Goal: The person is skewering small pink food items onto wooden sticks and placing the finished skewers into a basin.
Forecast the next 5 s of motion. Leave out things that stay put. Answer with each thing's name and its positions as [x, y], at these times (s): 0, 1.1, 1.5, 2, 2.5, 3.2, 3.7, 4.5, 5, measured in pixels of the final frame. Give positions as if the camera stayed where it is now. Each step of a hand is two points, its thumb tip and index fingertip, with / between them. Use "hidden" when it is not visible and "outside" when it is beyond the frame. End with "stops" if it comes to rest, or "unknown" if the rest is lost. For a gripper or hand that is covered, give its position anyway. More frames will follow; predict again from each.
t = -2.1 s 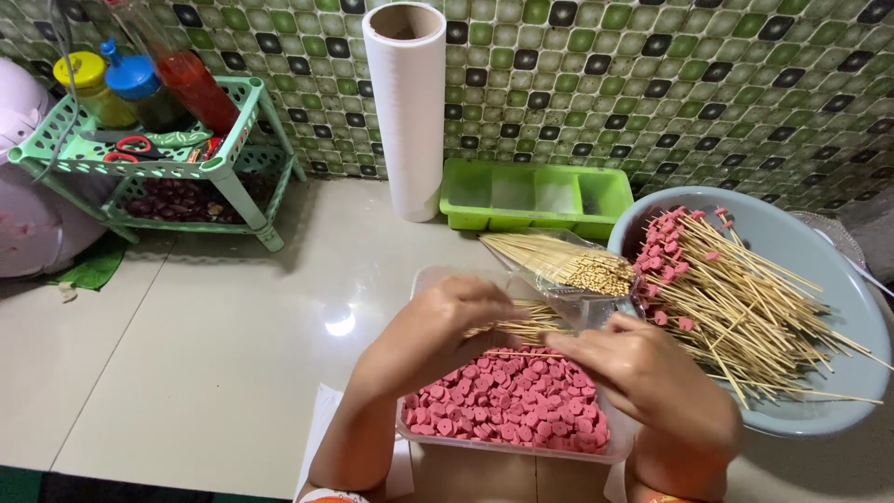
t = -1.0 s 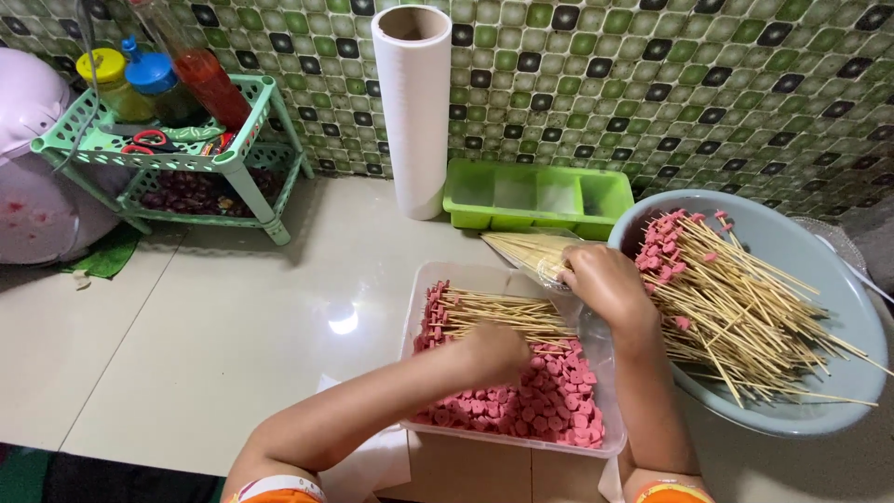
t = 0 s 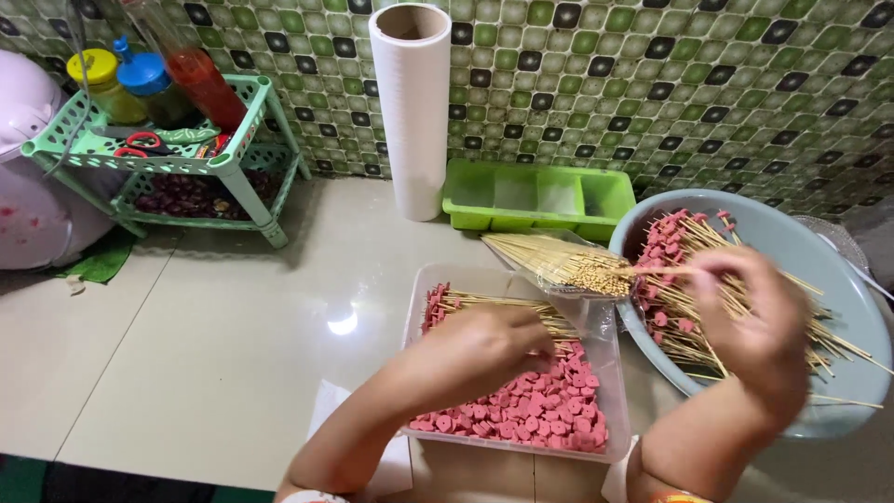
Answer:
wooden skewer: [659, 271] [542, 313] [543, 295] [546, 293] [549, 304] hidden hidden hidden hidden
pink food slice: hidden hidden [488, 264] [493, 270] [503, 289] hidden hidden hidden hidden
left hand: [541, 362]/[542, 354] [520, 343]/[524, 337] [487, 273]/[496, 244] [489, 283]/[497, 257] [505, 304]/[508, 279] [467, 337]/[477, 335] [490, 338]/[496, 310] [533, 418]/[529, 413] [538, 425]/[531, 423]
right hand: [695, 280]/[701, 259] [584, 359]/[556, 316] [613, 343]/[585, 299] [616, 347]/[584, 296] [610, 353]/[578, 303] [596, 320]/[579, 297] [567, 287]/[569, 277] [585, 277]/[583, 280] [605, 270]/[602, 260]

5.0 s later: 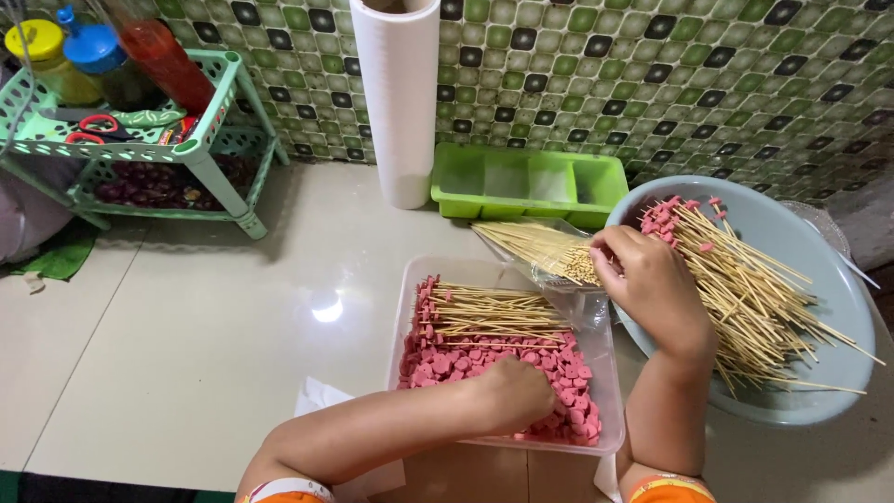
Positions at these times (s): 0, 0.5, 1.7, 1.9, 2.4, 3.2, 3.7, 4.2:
wooden skewer: [592, 251] [666, 307] [558, 276] [545, 283] [550, 291] [531, 331] hidden hidden
pink food slice: hidden hidden [481, 248] [488, 254] [495, 269] hidden hidden hidden
left hand: [529, 411]/[522, 409] [515, 367]/[514, 346] [478, 259]/[486, 240] [484, 264]/[493, 245] [493, 288]/[492, 266] [503, 336]/[506, 338] [479, 307]/[477, 300] [502, 380]/[498, 380]
right hand: [600, 257]/[597, 246] [766, 363]/[793, 321] [620, 327]/[589, 282] [610, 340]/[577, 290] [614, 350]/[578, 295] [577, 360]/[547, 325] [583, 271]/[573, 268] [569, 275]/[569, 270]

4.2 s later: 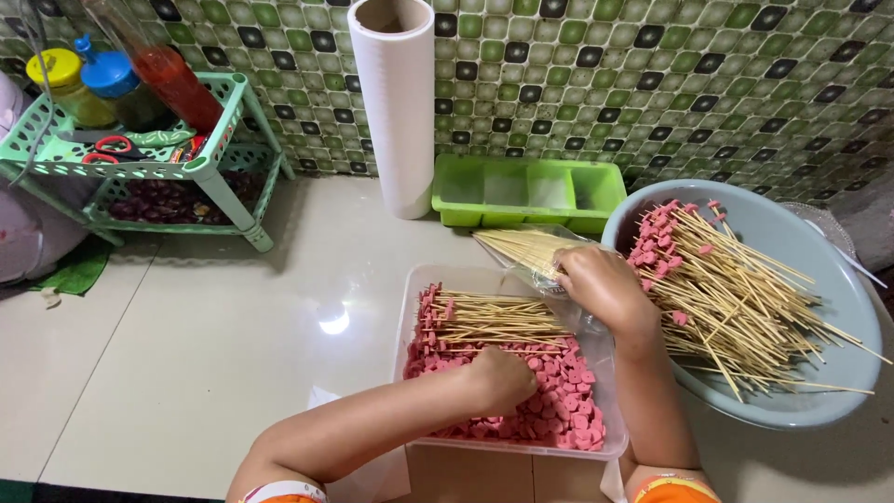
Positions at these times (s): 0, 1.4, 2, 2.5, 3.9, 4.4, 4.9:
wooden skewer: hidden [721, 296] [790, 319] [827, 197] [580, 313] [573, 311] [554, 329]
left hand: [507, 388]/[503, 388] [483, 337]/[491, 312] [534, 419]/[531, 398] [566, 406]/[573, 396] [471, 326]/[477, 298] [491, 320]/[503, 293] [501, 338]/[508, 330]
right hand: [570, 281]/[569, 275] [782, 347]/[740, 297] [779, 326]/[766, 299] [766, 278]/[819, 220] [652, 351]/[619, 308] [647, 352]/[607, 306] [620, 358]/[578, 318]

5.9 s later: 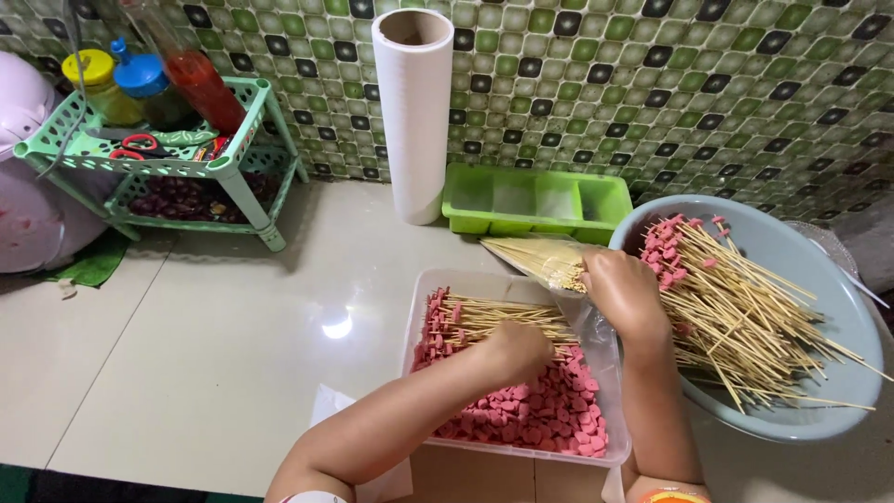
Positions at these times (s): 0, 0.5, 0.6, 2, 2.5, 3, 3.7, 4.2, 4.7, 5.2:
wooden skewer: hidden hidden hidden [731, 290] [620, 290] [568, 303] [556, 327] [635, 285] [618, 286] [620, 291]
left hand: [521, 328]/[519, 327] [540, 389]/[551, 373] [542, 388]/[554, 373] [523, 382]/[542, 372] [592, 319]/[570, 280] [565, 328]/[575, 320] [515, 320]/[513, 326] [565, 437]/[600, 419] [579, 428]/[583, 417] [584, 414]/[601, 401]
right hand: [585, 275]/[589, 281] [602, 263]/[603, 268] [605, 263]/[605, 265] [833, 318]/[832, 306] [653, 290]/[666, 280] [588, 341]/[567, 301] [614, 339]/[570, 327] [713, 333]/[660, 286] [691, 330]/[641, 286] [672, 325]/[644, 290]

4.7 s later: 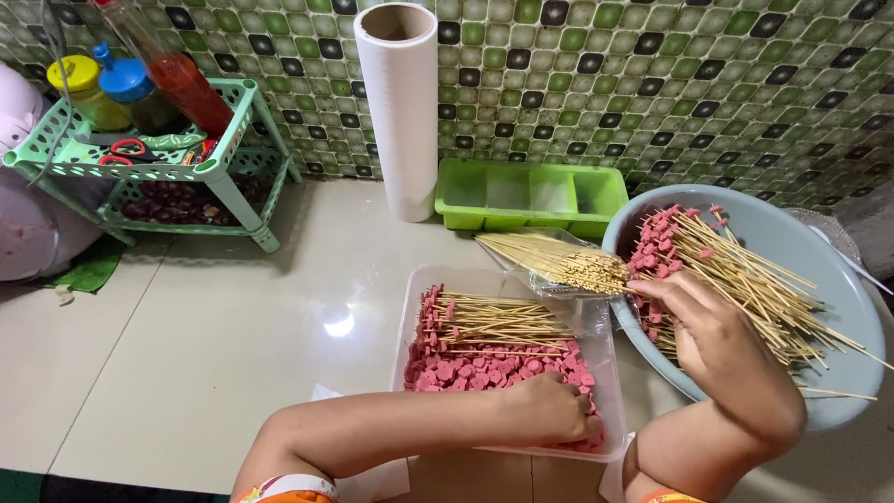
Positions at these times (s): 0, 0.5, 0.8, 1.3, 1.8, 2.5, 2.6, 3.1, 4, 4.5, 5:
wooden skewer: [612, 284] [613, 288] [585, 292] [564, 294] [567, 295] [561, 306] [559, 313] [549, 358] hidden hidden hidden
pink food slice: hidden hidden hidden [488, 279] [492, 280] [500, 294] [497, 305] hidden hidden hidden hidden
left hand: [578, 426]/[581, 416] [578, 412]/[595, 399] [503, 328]/[514, 312] [480, 294]/[484, 250] [492, 302]/[488, 254] [504, 313]/[507, 280] [515, 318]/[512, 262] [474, 348]/[474, 357] [537, 390]/[538, 391] stops
right hand: [685, 326]/[634, 283] [666, 321]/[637, 287] [640, 327]/[625, 292] [622, 332]/[600, 293] [626, 333]/[603, 292] [622, 340]/[596, 300] [619, 343]/[590, 304] [599, 322]/[585, 305] [578, 271]/[583, 278] stops

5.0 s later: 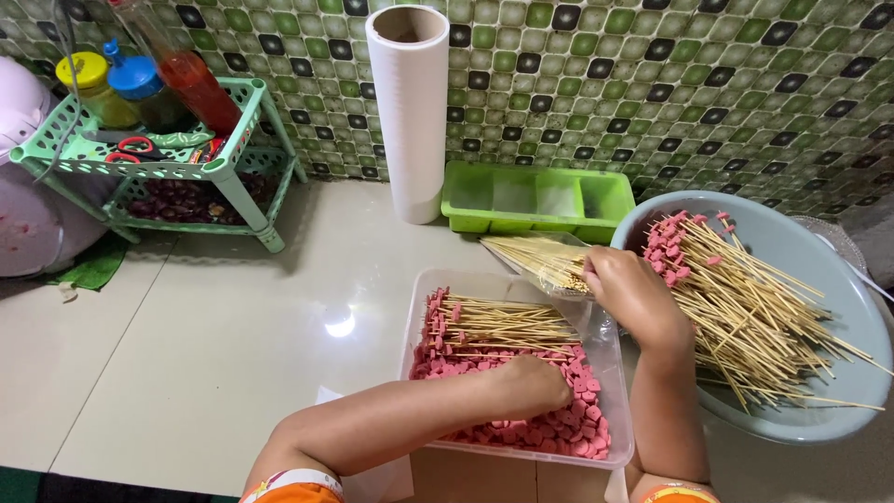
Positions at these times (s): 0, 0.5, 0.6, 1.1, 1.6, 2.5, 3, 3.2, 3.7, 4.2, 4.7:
wooden skewer: hidden [598, 260] [604, 263] [627, 262] [687, 293] [551, 313] [546, 289] [548, 291] [549, 295] [550, 304] [532, 341]
pink food slice: hidden hidden hidden hidden hidden hidden [497, 265] [501, 270] [508, 277] [513, 289] hidden
left hand: [543, 395]/[544, 397] [545, 394]/[547, 395] [545, 395]/[548, 396] [542, 393]/[541, 396] [532, 378]/[561, 368] [512, 325]/[523, 317] [492, 273]/[504, 240] [494, 281]/[507, 247] [504, 291]/[512, 265] [513, 302]/[520, 282] [506, 345]/[510, 351]
right hand: [588, 277]/[595, 281] [622, 276]/[618, 261] [631, 275]/[629, 259] [679, 262]/[692, 249] [829, 328]/[851, 314] [590, 360]/[567, 313] [597, 335]/[571, 300] [595, 336]/[573, 296] [598, 337]/[571, 296] [592, 350]/[570, 304] [569, 363]/[538, 334]

